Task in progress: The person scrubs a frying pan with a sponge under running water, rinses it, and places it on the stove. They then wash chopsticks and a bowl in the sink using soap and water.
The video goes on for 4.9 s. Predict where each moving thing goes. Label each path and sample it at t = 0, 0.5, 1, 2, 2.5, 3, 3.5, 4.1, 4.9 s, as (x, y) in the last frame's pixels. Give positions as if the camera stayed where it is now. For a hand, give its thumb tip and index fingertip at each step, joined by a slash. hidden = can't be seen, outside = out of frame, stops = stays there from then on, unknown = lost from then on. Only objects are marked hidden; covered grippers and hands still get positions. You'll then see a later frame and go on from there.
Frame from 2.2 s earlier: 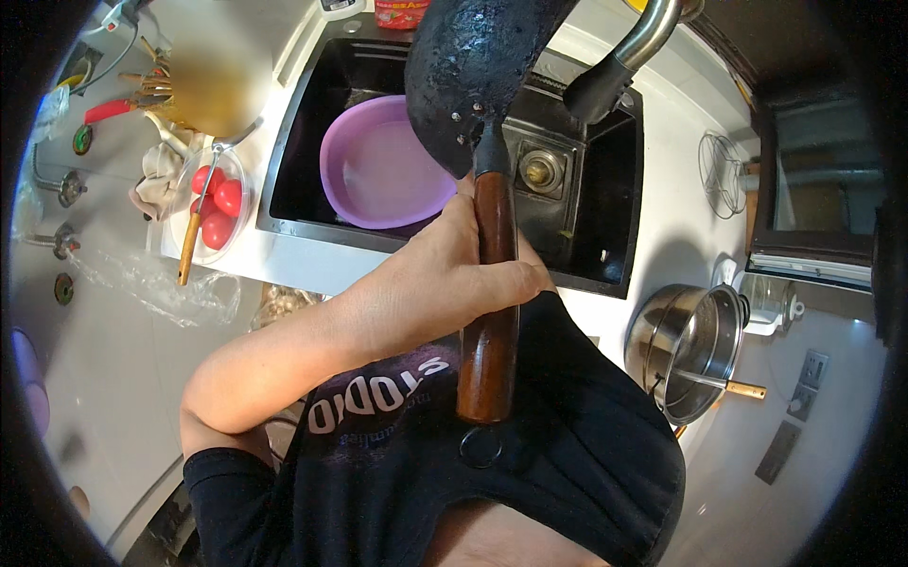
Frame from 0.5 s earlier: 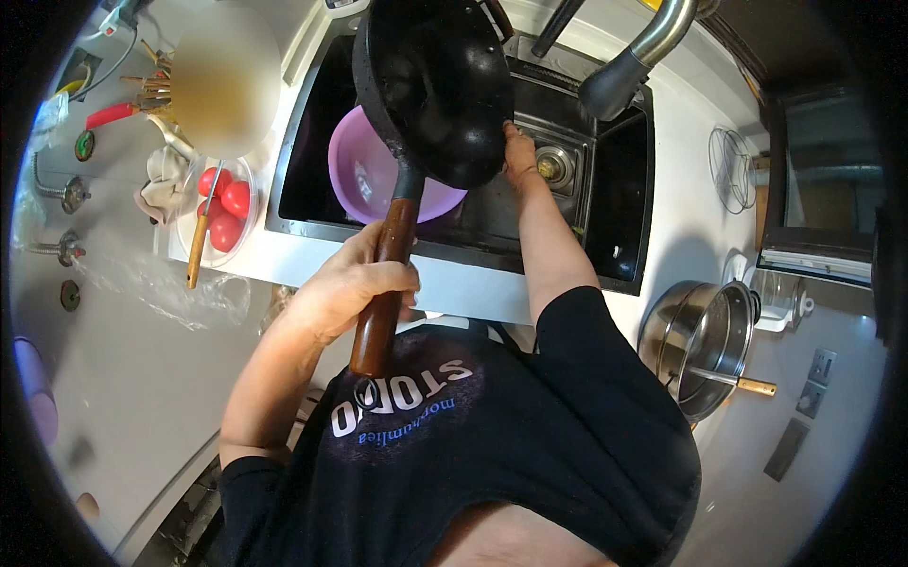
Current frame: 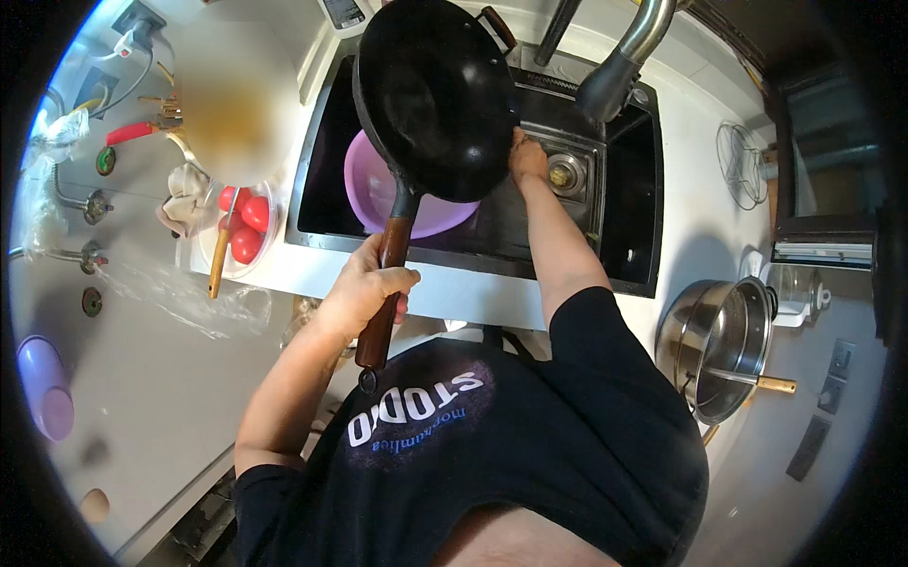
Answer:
black wok with wooden handle: (436, 99) (428, 104) (421, 115) (444, 128) (443, 129) (448, 111) (450, 121) (483, 148) (437, 200)
gray scouring sponge: hidden (546, 113) (446, 77) (407, 134) (565, 88) (464, 215) (404, 195) (404, 195) hidden
left hand: (419, 275)/(405, 252) (404, 278)/(394, 249) (394, 289)/(387, 261) (397, 289)/(391, 263) (396, 290)/(390, 268) (381, 264)/(384, 241) (426, 267)/(430, 264) (484, 250)/(496, 270) (486, 325)/(465, 328)
right hand: (517, 127)/(520, 147) (532, 108)/(550, 109) (444, 100)/(433, 79) (406, 160)/(396, 136) (562, 102)/(565, 91) (468, 212)/(463, 200) (535, 251)/(526, 241) (465, 309)/(456, 312) (440, 430)/(465, 415)

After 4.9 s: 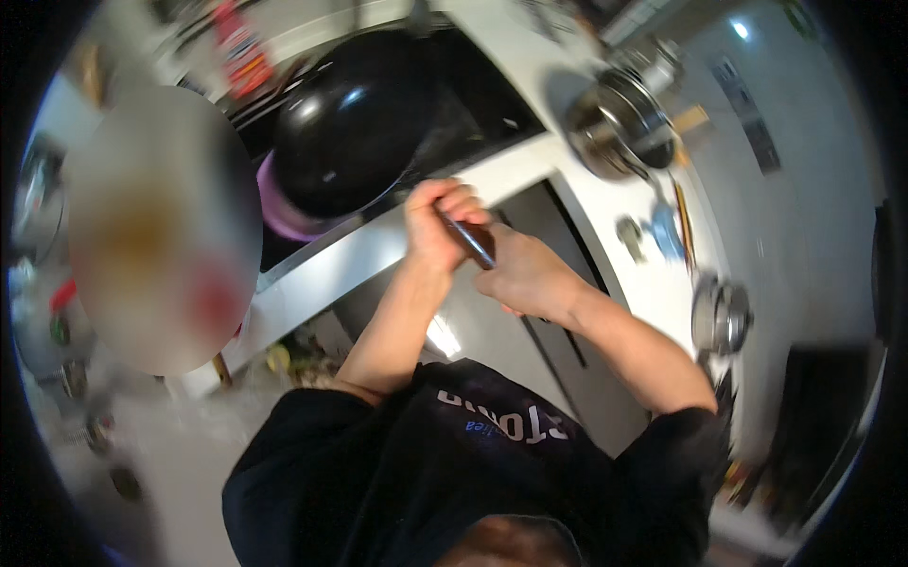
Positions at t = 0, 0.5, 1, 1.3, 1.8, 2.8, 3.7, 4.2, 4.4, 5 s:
black wok with wooden handle: (355, 125) (410, 169) (617, 246) (728, 308) (776, 329) (761, 354) (740, 455) (742, 452) (738, 451) (736, 442)
left hand: (447, 181)/(436, 200) (504, 253)/(487, 266) (653, 415)/(638, 418) (693, 460)/(685, 461) (737, 453)/(733, 453) (740, 442)/(738, 442) (720, 504)/(718, 503) (726, 496)/(724, 496) (723, 494)/(721, 494) (722, 488)/(720, 489)
right hand: (489, 276)/(494, 261) (531, 376)/(535, 380) (607, 477)/(606, 463) (637, 506)/(644, 493) (691, 486)/(692, 477) (712, 469)/(710, 466) (703, 518)/(701, 516) (711, 509)/(710, 509) stops

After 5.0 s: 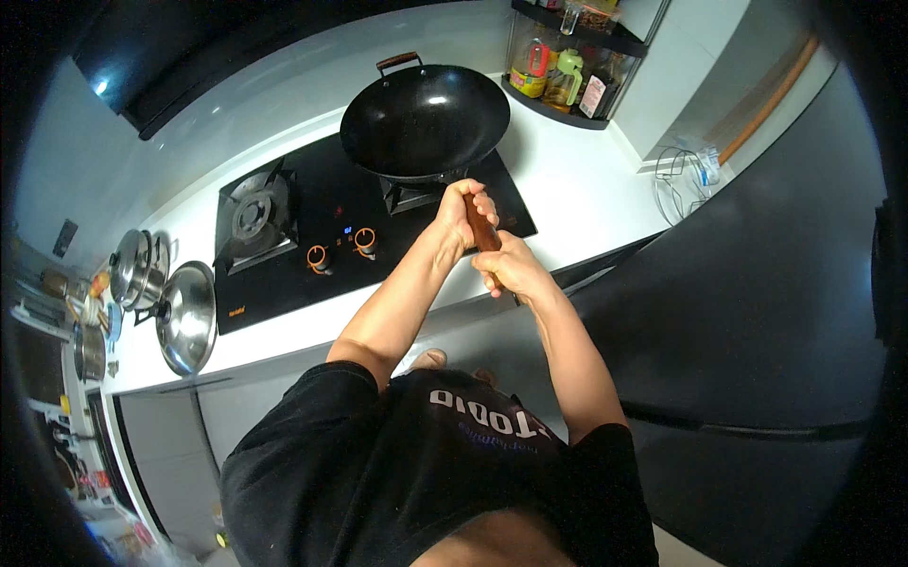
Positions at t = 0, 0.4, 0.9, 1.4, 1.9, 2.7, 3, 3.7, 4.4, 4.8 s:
domed steel wok lid: (186, 318) (186, 318) (186, 318) (186, 318) (193, 314) (155, 320) (176, 230) (406, 116) (430, 127) (437, 141)
left hand: (481, 183)/(471, 195) (500, 177)/(494, 189) (511, 165)/(509, 175) (419, 211)/(424, 220) (160, 314)/(151, 297) (116, 334)/(108, 325) (114, 230)/(105, 219) (379, 65)/(379, 54) (400, 78)/(395, 68) (402, 78)/(399, 70)
right hand: (478, 260)/(483, 252) (515, 245)/(516, 241) (540, 223)/(535, 221) (556, 217)/(563, 222) (539, 193)/(545, 180) (502, 258)/(506, 253) (520, 267)/(522, 265) (589, 346)/(592, 354) (587, 320)/(586, 328) (529, 213)/(469, 233)

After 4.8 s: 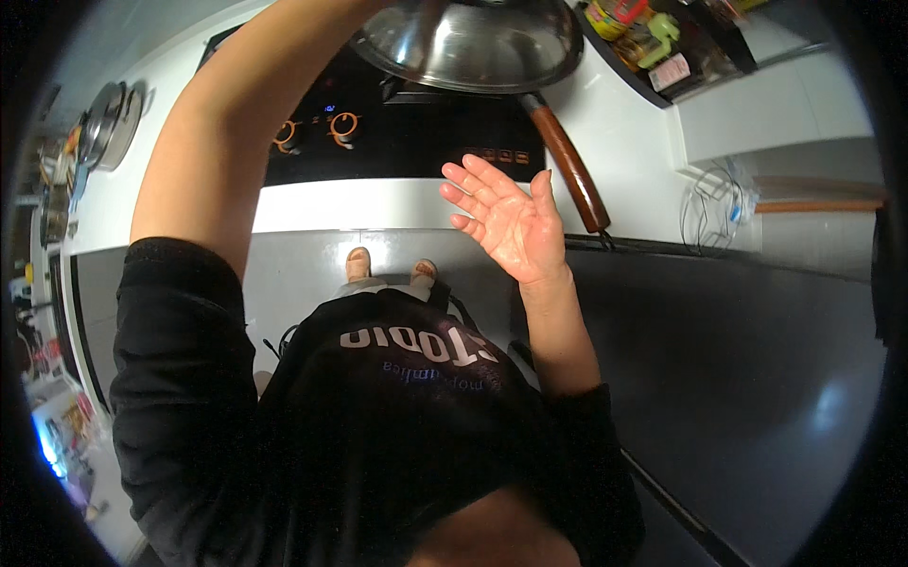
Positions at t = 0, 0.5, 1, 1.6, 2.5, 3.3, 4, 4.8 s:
domed steel wok lid: (468, 35) (473, 25) (471, 22) (458, 25) outside stops
left hand: outside outside outside outside (170, 382)/(169, 379) (132, 364)/(136, 363) (88, 353)/(92, 350) (62, 303)/(67, 299)
right hand: (550, 169)/(465, 161) (454, 184)/(444, 187) (468, 201)/(463, 204) (447, 200)/(443, 205) (161, 217)/(162, 224) (103, 231)/(103, 237) (67, 247)/(74, 243) (69, 192)/(70, 194)

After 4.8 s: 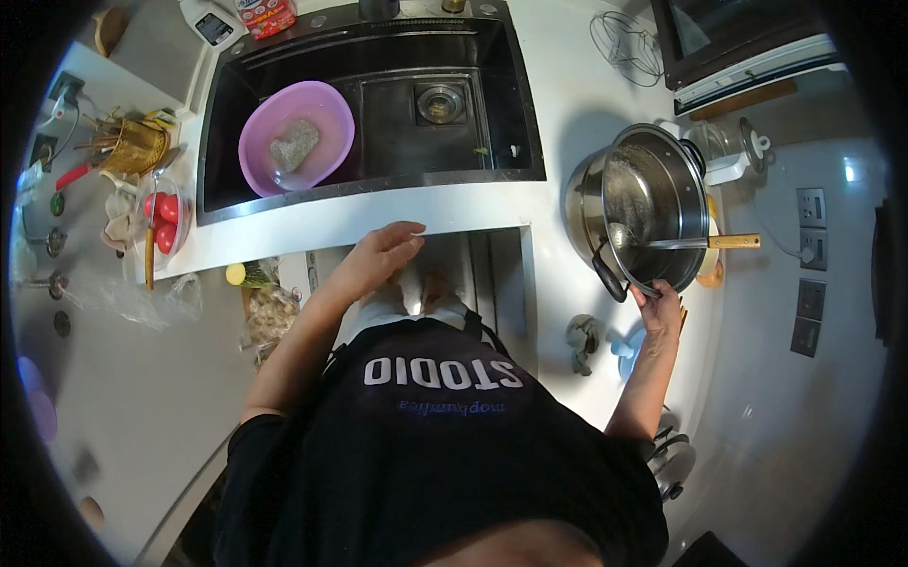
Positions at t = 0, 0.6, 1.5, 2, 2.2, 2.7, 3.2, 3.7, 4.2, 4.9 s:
open steel pot with black handles: (641, 210) (530, 117) (406, 101) (414, 100) stops
steel ladle with wooden handle: (684, 242) (601, 141) (406, 80) (430, 81) stops
white bowl with yellow residue: (693, 238) (693, 238) (693, 238) (693, 238) (693, 238) (692, 248) (672, 208) (440, 92) (401, 108) (391, 107)
left hand: (417, 243)/(422, 233) (379, 179)/(394, 164) (363, 152)/(373, 157) (336, 153)/(350, 154) (320, 158)/(337, 158) (328, 181)/(340, 176) (301, 206)/(307, 199) (236, 257)/(242, 244) (222, 278)/(229, 265) (305, 170)/(322, 161)
right hand: (656, 279)/(650, 276) (596, 207)/(591, 205) (444, 140)/(464, 130) (544, 147)/(565, 153) (660, 221)/(654, 236) (683, 255)/(679, 249) (654, 224)/(653, 212) (455, 116)/(454, 112) (415, 126)/(418, 119) (628, 270)/(653, 264)

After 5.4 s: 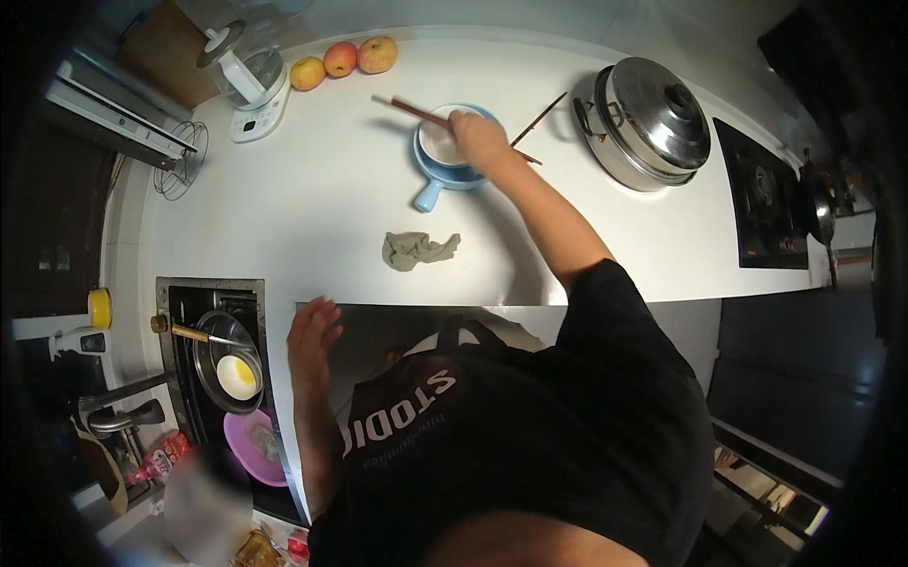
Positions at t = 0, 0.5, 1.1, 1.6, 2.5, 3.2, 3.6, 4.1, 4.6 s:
blue bowl with handle: (457, 150) (459, 149) (412, 184) (254, 319) (231, 340) (243, 332) stops
small white bowl: (450, 135) (454, 136) (406, 169) (235, 311) (226, 353) (236, 342) stops
bunch of wooden chopsticks: (457, 129) (526, 131) (496, 133) (507, 131) (444, 172) (374, 223) (302, 257) (219, 297) (237, 446)
left hand: (318, 313)/(322, 300) (436, 193)/(421, 182) (399, 232)/(392, 233) (286, 354)/(287, 353) (252, 342)/(256, 346) (260, 332)/(266, 332) (245, 367)/(255, 362) (240, 378)/(254, 374) (273, 444)/(267, 447)
right hand: (461, 127)/(464, 118) (531, 133)/(526, 125) (513, 133)/(509, 127) (513, 131)/(514, 122) (464, 170)/(463, 162) (402, 218)/(401, 207) (334, 244)/(327, 233) (250, 283)/(246, 273) (247, 445)/(247, 440)

